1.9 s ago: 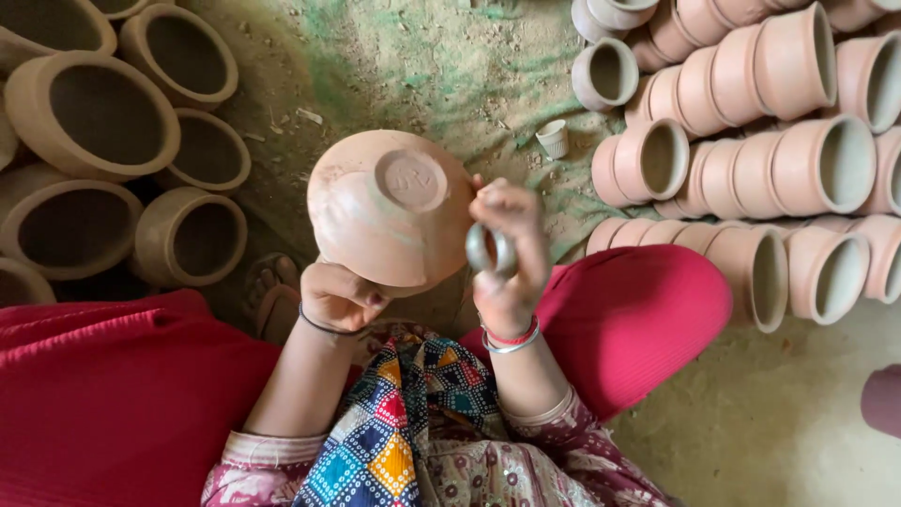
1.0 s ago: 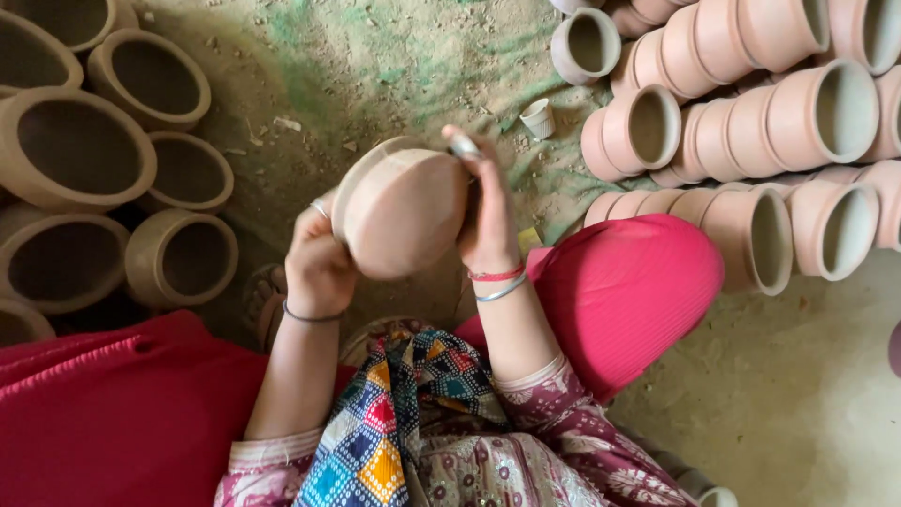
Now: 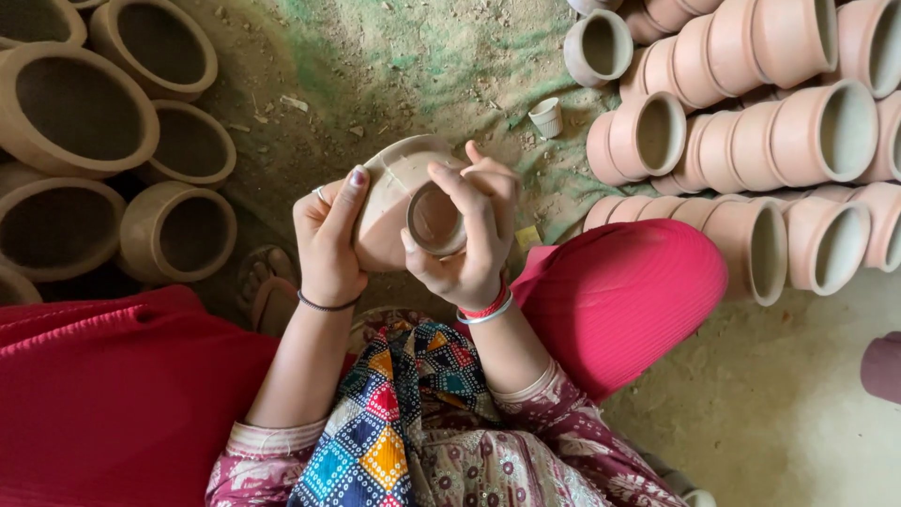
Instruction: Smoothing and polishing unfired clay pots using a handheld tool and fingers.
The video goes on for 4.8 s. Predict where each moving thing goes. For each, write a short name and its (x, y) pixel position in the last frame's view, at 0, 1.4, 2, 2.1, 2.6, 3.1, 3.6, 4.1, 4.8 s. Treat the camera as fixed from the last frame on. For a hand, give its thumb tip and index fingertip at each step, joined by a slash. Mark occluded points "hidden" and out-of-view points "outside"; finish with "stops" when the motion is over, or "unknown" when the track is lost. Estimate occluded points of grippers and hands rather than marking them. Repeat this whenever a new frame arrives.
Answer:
smooth tan clay pot: (405, 200) (405, 216) (398, 197) (398, 197) (387, 194) (393, 189) (391, 185) (407, 175) (383, 191)
metal ring scraping tool: (438, 220) (449, 206) (491, 147) (496, 154) (415, 231) (436, 203) (488, 147) (506, 134) (430, 216)
left hand: (352, 177)/(374, 206) (362, 193)/(380, 207) (323, 183)/(363, 155) (318, 180)/(358, 152) (306, 181)/(349, 153) (316, 177)/(346, 154) (325, 187)/(361, 160) (377, 186)/(381, 197) (362, 183)/(363, 214)
right hand: (401, 232)/(439, 165) (425, 198)/(441, 141) (505, 152)/(479, 120) (497, 169)/(497, 119) (383, 227)/(432, 194) (407, 191)/(451, 170) (507, 141)/(482, 130) (522, 140)/(500, 115) (407, 241)/(417, 181)

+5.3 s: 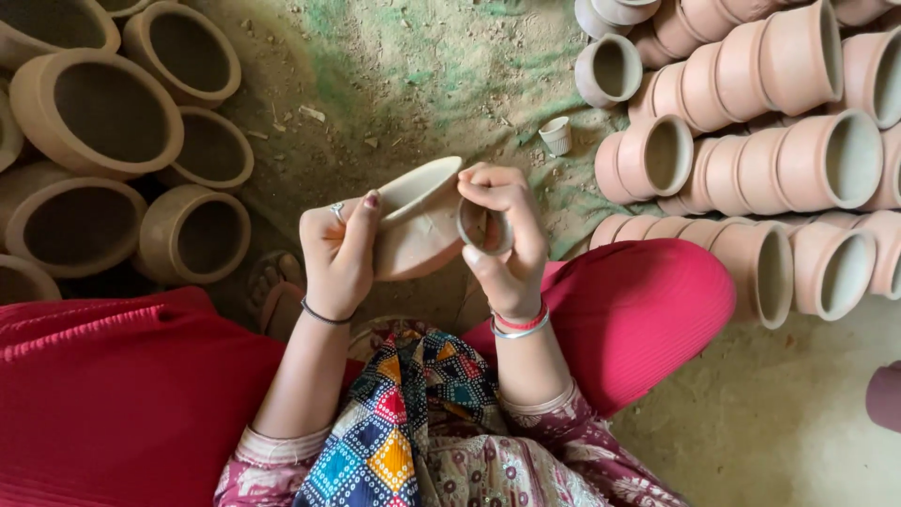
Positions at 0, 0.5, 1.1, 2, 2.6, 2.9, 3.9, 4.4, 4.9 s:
smooth tan clay pot: (417, 220) (414, 228) (412, 216) (408, 211) (431, 223) (414, 225) (397, 227) (405, 218) (408, 221)
metal ring scraping tool: (484, 225) (459, 234) (444, 231) (443, 242) (535, 162) (496, 196) (455, 250) (463, 206) (528, 163)
left hand: (369, 197)/(370, 241) (379, 202)/(377, 245) (385, 201)/(386, 236) (388, 229)/(403, 219) (412, 203)/(401, 214) (359, 184)/(348, 233) (343, 188)/(364, 225) (412, 234)/(403, 221) (380, 198)/(358, 218)
right hand: (469, 244)/(466, 195) (439, 254)/(440, 209) (423, 254)/(426, 205) (429, 272)/(410, 234) (567, 162)/(529, 127) (521, 207)/(484, 169) (438, 281)/(424, 235) (457, 226)/(448, 158) (559, 175)/(532, 122)

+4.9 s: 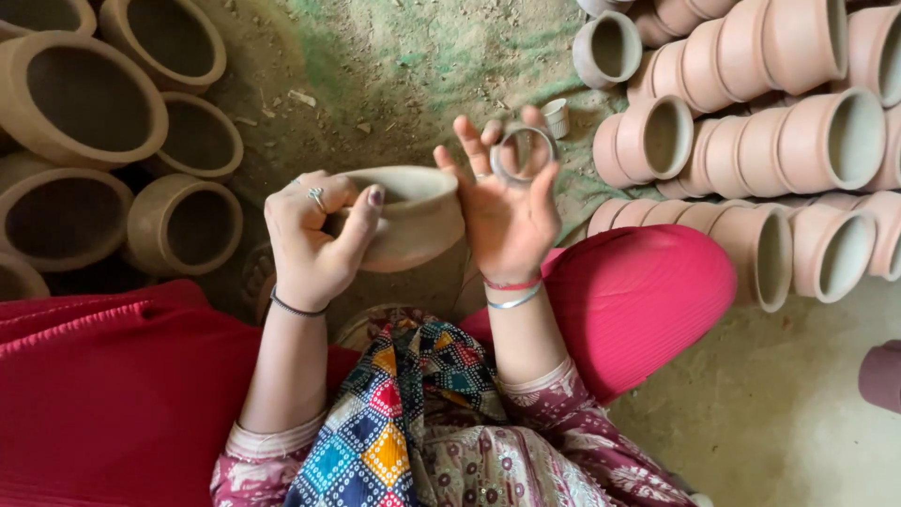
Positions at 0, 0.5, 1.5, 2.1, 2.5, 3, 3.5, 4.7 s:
smooth tan clay pot: (401, 217) (390, 215) (402, 212) (428, 245) (405, 241) (397, 246) (395, 243) (389, 234)
metal ring scraping tool: (524, 155) (473, 243) (498, 199) (530, 191) (503, 240) (500, 252) (495, 246) (483, 263)
left hand: (373, 194)/(351, 215) (371, 210)/(355, 232) (380, 196)/(365, 224) (355, 190)/(376, 224) (320, 199)/(339, 243) (320, 208)/(327, 246) (320, 209)/(327, 248) (326, 198)/(312, 238)
right hand: (555, 166)/(526, 111) (452, 249)/(464, 216) (500, 189)/(502, 173) (562, 170)/(517, 163) (499, 237)/(498, 219) (476, 255)/(491, 233) (482, 252)/(486, 226) (469, 283)/(473, 246)

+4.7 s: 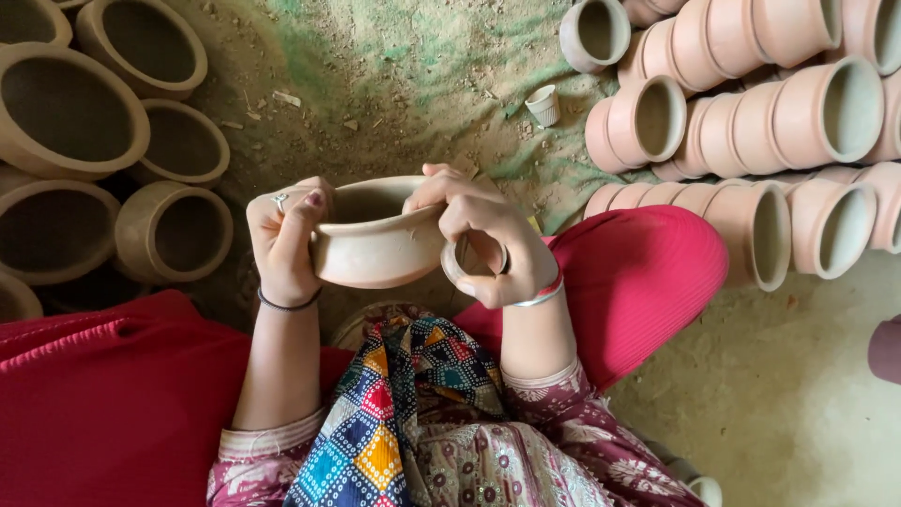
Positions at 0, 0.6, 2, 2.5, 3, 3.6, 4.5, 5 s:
smooth tan clay pot: (379, 232) (389, 225) (393, 207) (397, 239) (397, 234) (395, 208) hidden hidden
metal ring scraping tool: (474, 259) (456, 227) (489, 214) (505, 228) (501, 241) (511, 175) (396, 184) (350, 178)
left hand: (314, 197)/(302, 238) (333, 192)/(325, 238) (339, 200)/(366, 222) (312, 182)/(320, 238) (316, 190)/(329, 238) (315, 177)/(322, 228) unknown
right hand: (461, 280)/(463, 242) (432, 228)/(449, 199) (468, 220)/(475, 211) (502, 240)/(494, 207) (481, 248)/(485, 224) (510, 165)/(508, 152) (394, 194)/(395, 140) (352, 190)/(340, 136)

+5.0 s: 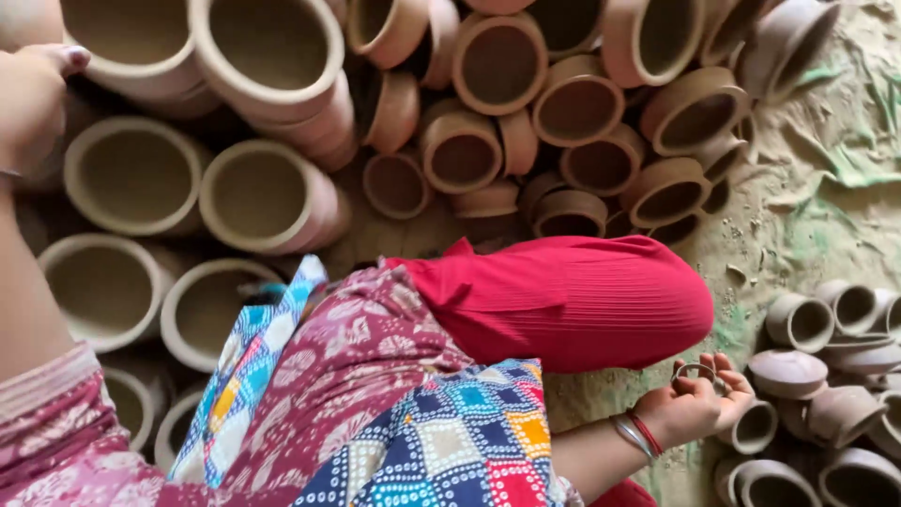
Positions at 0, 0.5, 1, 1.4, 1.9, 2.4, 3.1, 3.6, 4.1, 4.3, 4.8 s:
smooth tan clay pot: hidden (53, 129) (71, 175) (128, 219) hidden hidden hidden hidden hidden hidden hidden
metal ring scraping tool: (695, 380) (684, 371) (699, 373) (697, 382) (773, 446) outside (775, 368) (727, 349) (726, 346) (736, 350) (801, 356)
small pale clay chip: hidden hidden hidden hidden hidden hidden hidden (772, 359) (796, 352) (808, 348) (847, 337)
right hand: (686, 382)/(728, 376) (683, 372)/(711, 367) (691, 376)/(724, 370) (691, 384)/(723, 383) (788, 430)/(823, 437) (881, 418)/outside (729, 343)/(736, 347) (720, 351)/(729, 352) (713, 348)/(725, 352) (724, 347)/(732, 353) (781, 360)/(818, 353)

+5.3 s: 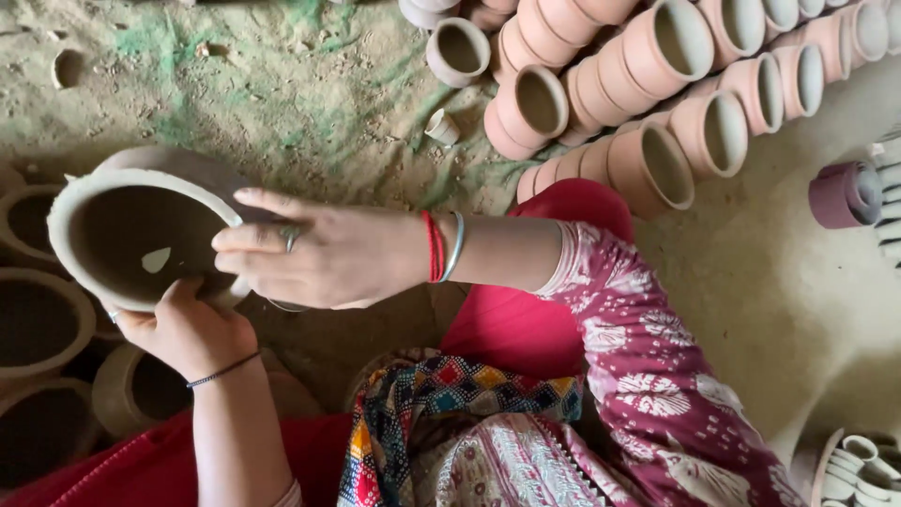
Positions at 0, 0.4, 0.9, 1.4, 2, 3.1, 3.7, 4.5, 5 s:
metal ring scraping tool: (289, 300) (368, 187) (376, 231) (335, 348) (375, 265) (427, 169) (342, 235) (369, 236) (342, 268)
rough grey clay pot: (158, 230) (250, 258) (261, 277) (257, 297) (260, 263) (256, 255) (226, 319) (210, 333) (260, 346)
small pale clay chip: (156, 259) (222, 252) hidden hidden (291, 302) hidden hidden hidden hidden
left hand: (192, 270)/(112, 246) (250, 290)/(167, 226) (266, 272)/(209, 227) (224, 278)/(255, 217) (222, 315)/(256, 247) (198, 323)/(189, 216) (251, 314)/(191, 257) (260, 323)/(211, 257) (257, 333)/(253, 266)
right hand: (285, 292)/(261, 272) (369, 226)/(341, 150) (346, 269)/(350, 196) (299, 349)/(294, 366) (338, 277)/(369, 234) (392, 196)/(420, 128) (341, 244)/(317, 200) (375, 239)/(354, 210) (336, 280)/(327, 256)

